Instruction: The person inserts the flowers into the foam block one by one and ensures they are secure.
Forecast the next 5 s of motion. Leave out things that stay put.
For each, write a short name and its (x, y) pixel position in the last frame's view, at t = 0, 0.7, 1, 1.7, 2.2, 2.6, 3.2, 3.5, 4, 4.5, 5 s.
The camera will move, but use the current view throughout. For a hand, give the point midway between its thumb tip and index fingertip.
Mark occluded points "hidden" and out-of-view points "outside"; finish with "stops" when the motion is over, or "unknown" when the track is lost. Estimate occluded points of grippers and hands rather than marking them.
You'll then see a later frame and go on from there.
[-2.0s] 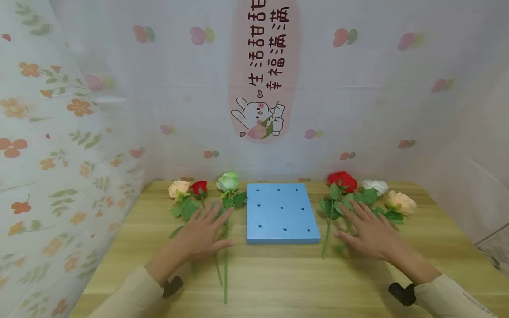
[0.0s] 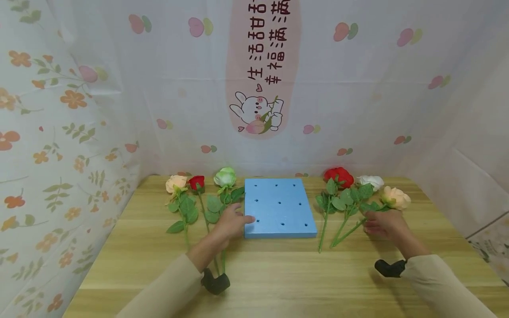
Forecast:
peach rose: (371, 215) (370, 215) (370, 214) (381, 204) (387, 177) (381, 161) (363, 154) (350, 150) (331, 152) (322, 153) (323, 152)
left hand: (250, 212) (247, 213) (247, 215) (248, 217) (249, 219) (249, 220) stops
right hand: (370, 217) (366, 220) (367, 220) (386, 204) (385, 184) (376, 169) (355, 161) (341, 159) (324, 161) (317, 164) (317, 163)

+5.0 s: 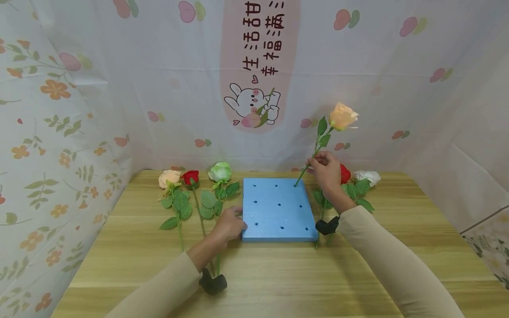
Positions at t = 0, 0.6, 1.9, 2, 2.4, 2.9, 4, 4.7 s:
white rose: (352, 198) (352, 198) (352, 198) (352, 198) (352, 198) (352, 198) (342, 204) (343, 202)
right hand: (314, 159) (317, 158) (356, 170) (357, 173) (361, 184) (360, 192) (352, 203) (352, 197)

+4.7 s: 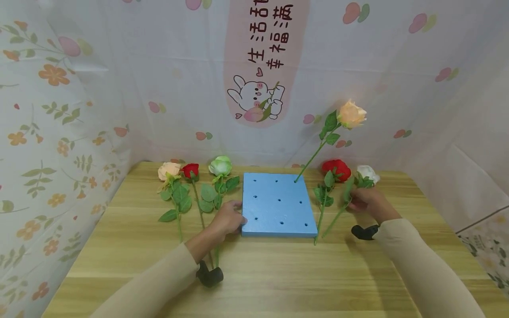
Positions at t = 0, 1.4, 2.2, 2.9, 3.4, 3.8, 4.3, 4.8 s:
white rose: (351, 200) (370, 168) (352, 149) (327, 136) (309, 135) (304, 137) (302, 137) (300, 139)
right hand: (352, 195) (370, 164) (350, 149) (326, 139) (309, 140) (304, 142) (301, 144) (300, 143)

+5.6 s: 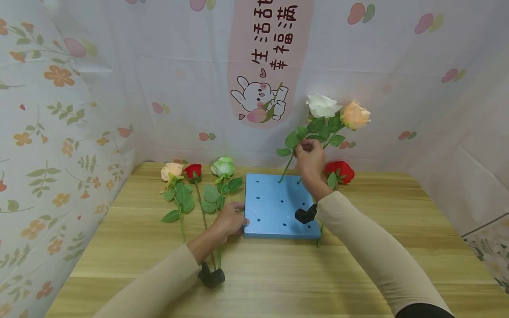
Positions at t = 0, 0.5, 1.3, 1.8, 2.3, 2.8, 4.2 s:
right hand: (303, 143) (304, 143) (303, 143) (310, 147) (328, 155) (340, 165) (335, 192)

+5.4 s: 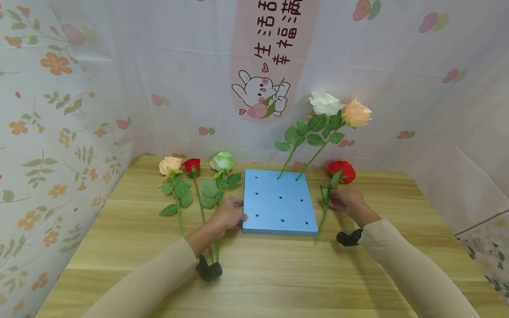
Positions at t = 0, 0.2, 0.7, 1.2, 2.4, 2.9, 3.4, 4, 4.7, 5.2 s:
large red rose: (329, 194) (331, 194) (345, 189) (354, 181) (357, 157) (340, 141) (312, 131) (290, 130) (274, 132) (273, 132)
right hand: (334, 192) (335, 190) (349, 185) (360, 175) (361, 156) (340, 141) (311, 130) (289, 129) (274, 134) (274, 132)

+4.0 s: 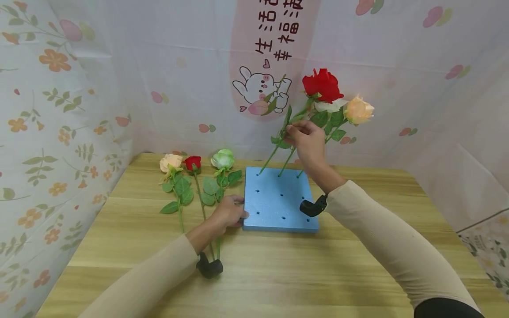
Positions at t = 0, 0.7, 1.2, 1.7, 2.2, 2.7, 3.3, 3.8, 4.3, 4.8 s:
large red rose: (292, 127) (275, 129) (275, 129) (272, 130) (275, 133) stops
right hand: (291, 126) (275, 131) (275, 130) (273, 132) (276, 133) (280, 138) (289, 138) (311, 150) (323, 170) (319, 191)

